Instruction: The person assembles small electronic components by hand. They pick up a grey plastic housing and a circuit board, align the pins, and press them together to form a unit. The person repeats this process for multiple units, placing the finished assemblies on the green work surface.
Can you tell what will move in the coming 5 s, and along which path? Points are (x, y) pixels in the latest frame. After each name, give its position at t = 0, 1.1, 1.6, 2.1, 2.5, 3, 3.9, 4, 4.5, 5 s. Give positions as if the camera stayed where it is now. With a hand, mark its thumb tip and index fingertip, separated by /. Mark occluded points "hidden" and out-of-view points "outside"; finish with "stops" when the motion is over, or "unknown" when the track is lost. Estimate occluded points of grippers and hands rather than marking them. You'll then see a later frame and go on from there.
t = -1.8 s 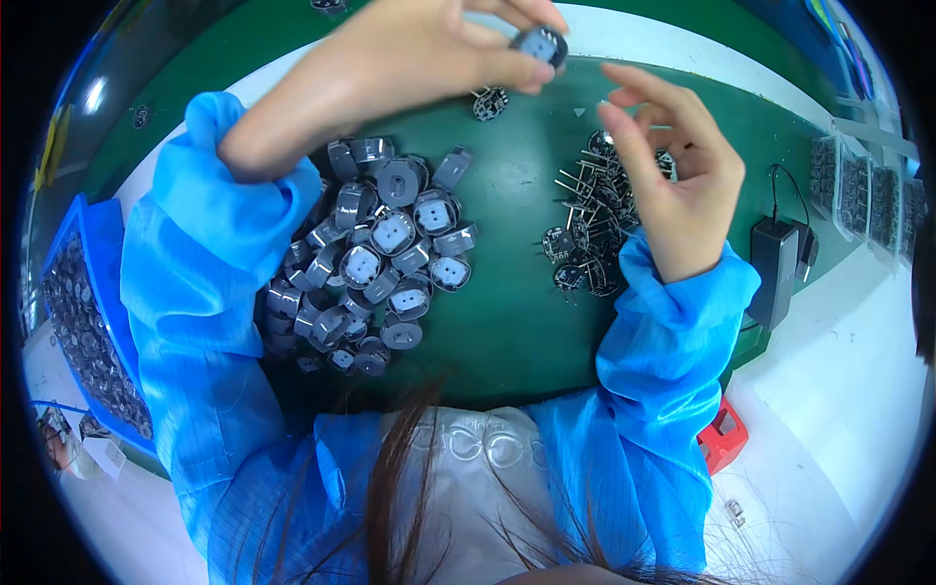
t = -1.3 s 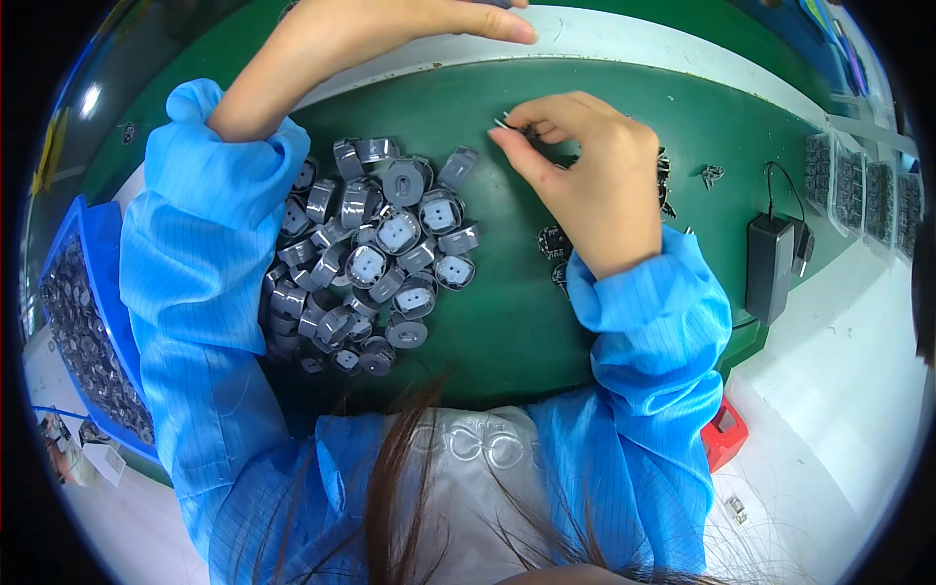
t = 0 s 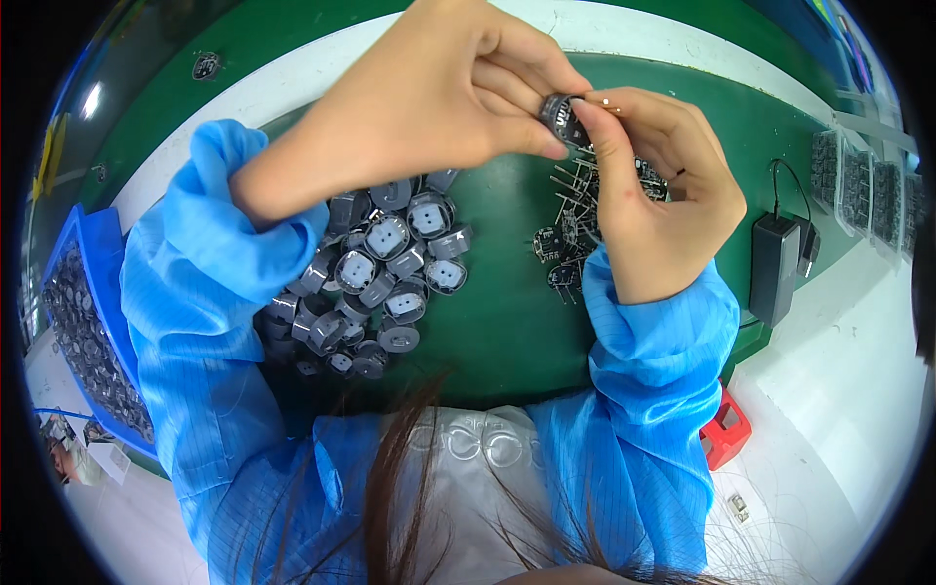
grey plastic housing: (562, 117) hidden hidden (300, 12) stops
grey plastic housing: (442, 178) (442, 178) (453, 147) (482, 78) (527, 115) (548, 123) (531, 146) (529, 145) (552, 109) (556, 93)
round circuit board with pins: hidden (625, 124) (616, 129) (607, 97) (553, 112) (596, 114) (548, 151) (544, 149) hidden hidden
left hand: (528, 137)/(556, 100) outside (453, 190)/(459, 150) (515, 114)/(487, 88) (543, 147)/(561, 99) (522, 155)/(550, 93) (542, 188)/(527, 121) (537, 185)/(529, 124) (504, 126)/(542, 91) (510, 103)/(548, 73)
right hand: (576, 114)/(594, 99) (619, 130)/(641, 111) (610, 146)/(631, 134) (632, 126)/(629, 107) (602, 128)/(585, 89) (607, 108)/(621, 80) (558, 137)/(592, 102) (557, 135)/(585, 103) (535, 131)/(538, 61) (546, 112)/(548, 59)

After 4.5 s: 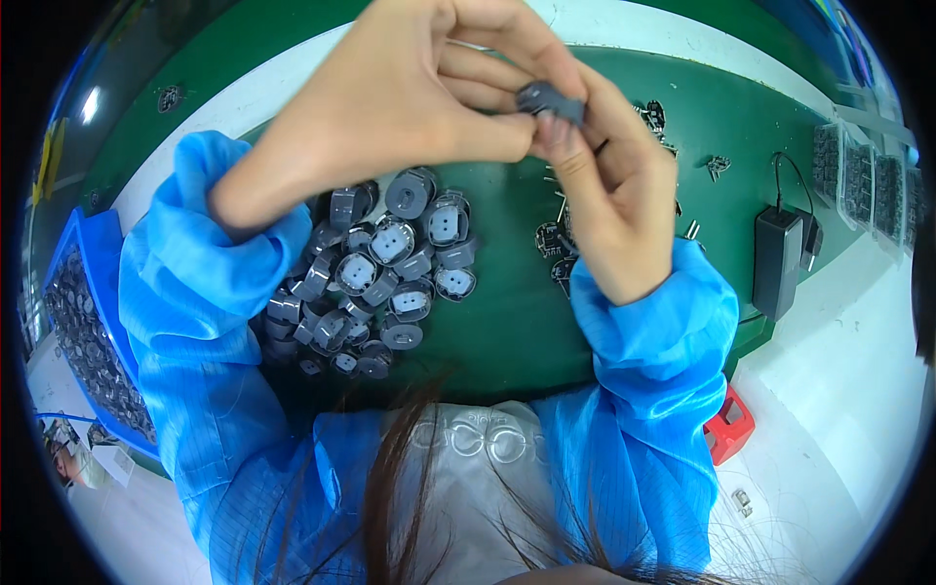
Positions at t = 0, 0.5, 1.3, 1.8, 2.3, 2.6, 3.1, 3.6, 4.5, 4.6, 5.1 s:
grey plastic housing: (551, 102) (555, 86) hidden hidden (152, 114) stops
grey plastic housing: hidden hidden hidden (505, 167) (496, 166) (496, 166) (496, 166) (496, 166) (496, 166) (496, 166) (469, 99)
grey plastic housing: hidden hidden hidden hidden (537, 140) (515, 48) (518, 77) (542, 123) hidden hidden hidden
round circuit board with pins: hidden hidden hidden hidden hidden (572, 124) (568, 141) (553, 124) hidden hidden hidden
left hand: (503, 121)/(541, 85) (509, 98)/(547, 67) (420, 260)/(465, 206) (493, 194)/(515, 159) (525, 149)/(544, 113) (527, 49)/(536, 34) (507, 108)/(529, 54) (522, 161)/(533, 112) outside outside (485, 130)/(499, 103)
right hand: (535, 125)/(536, 55) (545, 106)/(546, 53) (567, 133)/(585, 120) (561, 124)/(571, 78) (567, 120)/(568, 85) (599, 109)/(603, 73) (587, 135)/(581, 117) (568, 112)/(578, 89) (655, 98)/(663, 78) (655, 99)/(661, 77) (637, 102)/(612, 64)

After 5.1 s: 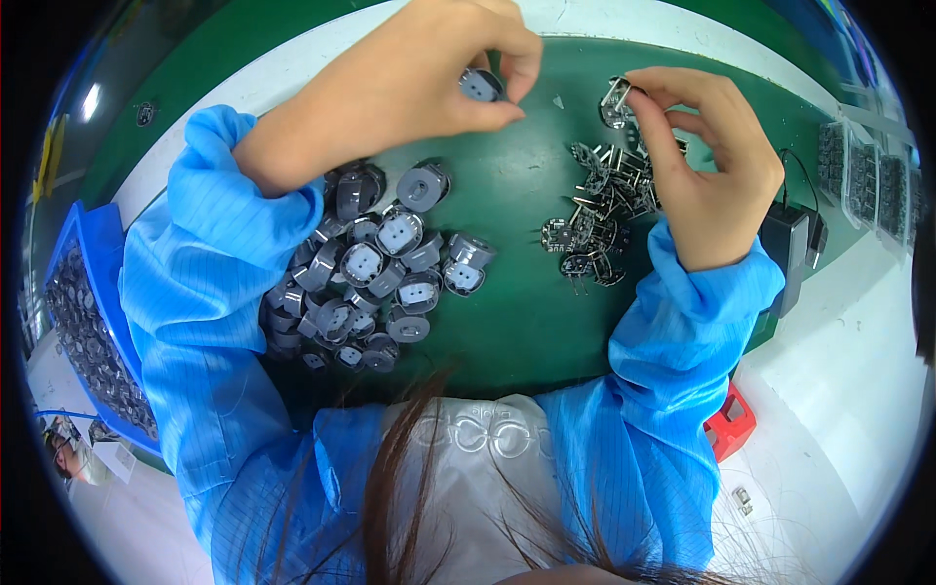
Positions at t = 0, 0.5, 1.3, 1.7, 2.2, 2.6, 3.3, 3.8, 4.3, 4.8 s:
grey plastic housing: (480, 88) (488, 104) (566, 74) (570, 98) (580, 108) (560, 103) (200, 116) (129, 148) stops
round circuit board with pins: (616, 104) (530, 156) (598, 109) (582, 107) (589, 116) hidden hidden hidden hidden hidden
round circuit board with pins: hidden hidden hidden hidden hidden hidden hidden (615, 101) (639, 87) (638, 97)
left hand: (495, 120)/(509, 93) (515, 86)/(513, 72) (572, 121)/(621, 58) (530, 140)/(567, 80) (536, 131)/(567, 83) (515, 129)/(548, 89) (247, 60)/(231, 14) (465, 159)/(498, 85) (581, 110)/(565, 78) (590, 117)/(571, 62)
right hand: (648, 94)/(624, 55) (520, 155)/(501, 116) (608, 90)/(610, 53) (603, 102)/(614, 73) (607, 105)/(615, 87) (551, 120)/(539, 41) (446, 144)/(415, 119) (605, 69)/(623, 32) (651, 83)/(652, 70) (649, 85)/(645, 68)

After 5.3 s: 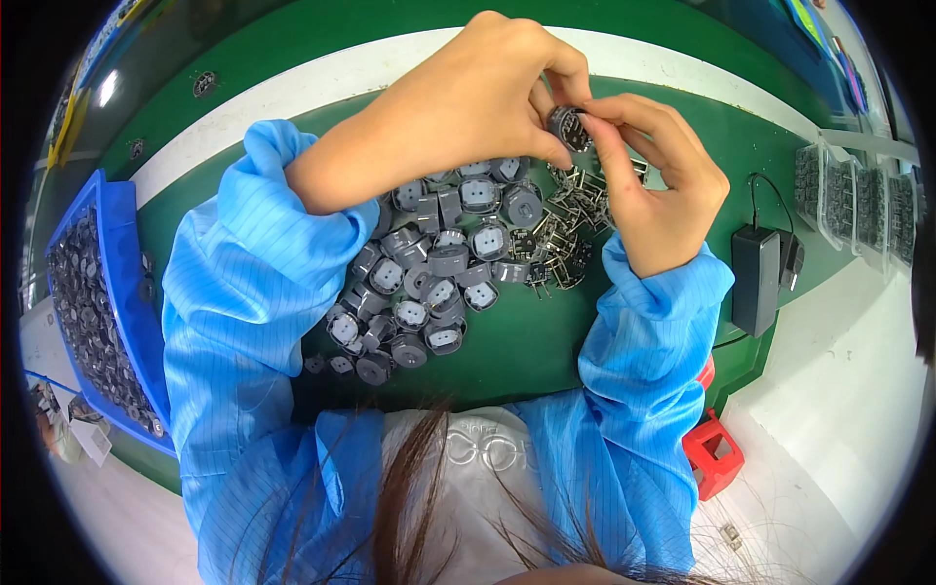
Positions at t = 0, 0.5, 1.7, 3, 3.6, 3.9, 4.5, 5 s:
grey plastic housing: (567, 127) (578, 127) (282, 44) stops
grey plastic housing: hidden hidden (497, 90) (581, 131) (581, 105) (578, 56) hidden hidden
grey plastic housing: (509, 167) (509, 167) (509, 167) (509, 167) (509, 167) (509, 167) (510, 167) (549, 146)
round circuit board with pins: hidden hidden hidden hidden hidden hidden (583, 169) (569, 143)
left hand: (552, 148)/(561, 105) (556, 135)/(565, 109) (487, 123)/(503, 86) (576, 176)/(581, 128) (566, 121)/(583, 98) (551, 40)/(561, 31) (499, 189)/(534, 169) (564, 127)/(573, 114)
right hand: (583, 121)/(592, 102) (596, 122)/(609, 81) (588, 118)/(595, 110) (602, 121)/(609, 105) (580, 116)/(576, 70) (647, 109)/(648, 90) (585, 164)/(601, 152) (580, 132)/(590, 113)

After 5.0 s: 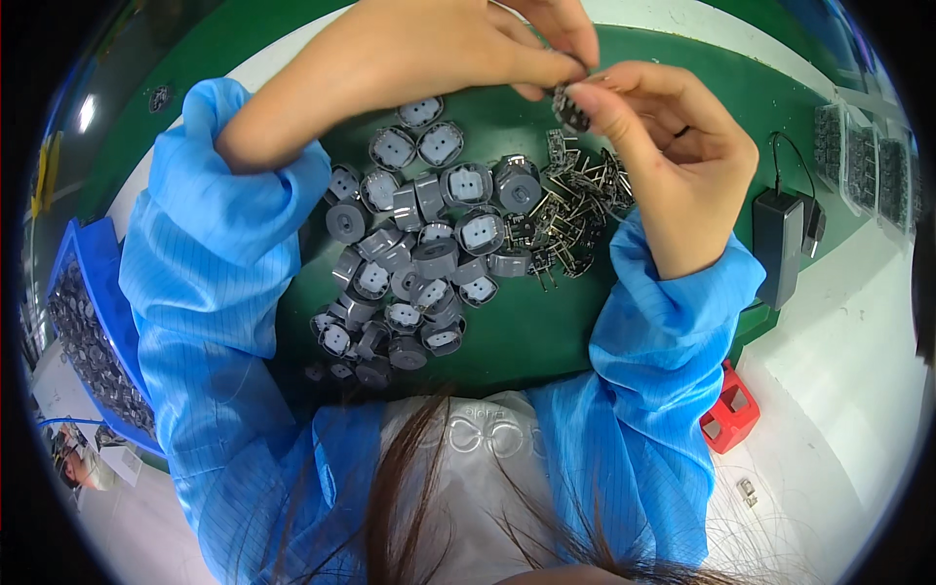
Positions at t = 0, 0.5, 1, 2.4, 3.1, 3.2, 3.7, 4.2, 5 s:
grey plastic housing: (545, 114) (599, 87) (582, 87) hidden hidden hidden hidden (239, 11) (239, 11)
grey plastic housing: (420, 110) hidden hidden (460, 81) (492, 34) (504, 40) (545, 78) (570, 87) (577, 80)
round circuit board with pins: (572, 108) (614, 93) (590, 101) hidden hidden hidden hidden hidden hidden
round circuit board with pins: hidden hidden hidden (585, 82) (568, 147) (565, 146) hidden hidden hidden
left hand: (564, 89)/(573, 72) (579, 126)/(606, 72) (562, 113)/(591, 85) (430, 116)/(486, 85) (496, 65)/(504, 26) (501, 66)/(519, 30) (540, 122)/(542, 76) (563, 139)/(557, 78) (548, 108)/(561, 80)
right hand: (584, 95)/(594, 71) (623, 79)/(632, 59) (602, 81)/(615, 48) (588, 97)/(594, 69) (580, 134)/(603, 116) (584, 133)/(607, 116) (595, 84)/(598, 67) (600, 78)/(608, 62) (574, 102)/(564, 34)

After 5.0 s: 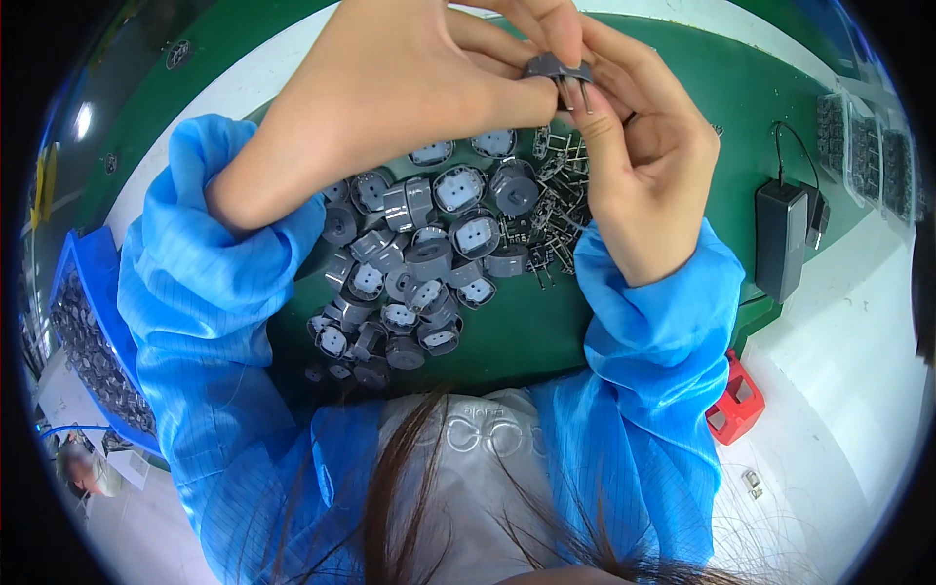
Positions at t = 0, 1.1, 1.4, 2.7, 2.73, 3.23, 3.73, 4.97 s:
grey plastic housing: (559, 69) (508, 45) hidden hidden hidden (217, 23) stops
grey plastic housing: (494, 142) (494, 142) (494, 142) (528, 78) (534, 77) (541, 95) (557, 61) hidden
grey plastic housing: hidden hidden hidden (513, 134) (513, 134) (513, 134) (513, 134) (552, 85)
round circuit board with pins: hidden (641, 85) (646, 90) (554, 100) (550, 99) (554, 100) hidden hidden
left hand: (533, 100)/(547, 69) (510, 63)/(537, 40) outside (500, 104)/(529, 64) (508, 106)/(535, 65) (522, 132)/(543, 89) (525, 63)/(542, 35) (540, 120)/(578, 74)
right hand: (563, 92)/(549, 21) (643, 91)/(645, 78) (632, 84)/(635, 71) (575, 90)/(580, 61) (574, 89)/(578, 60) (579, 88)/(584, 69) (580, 73)/(592, 22) (606, 86)/(630, 43)

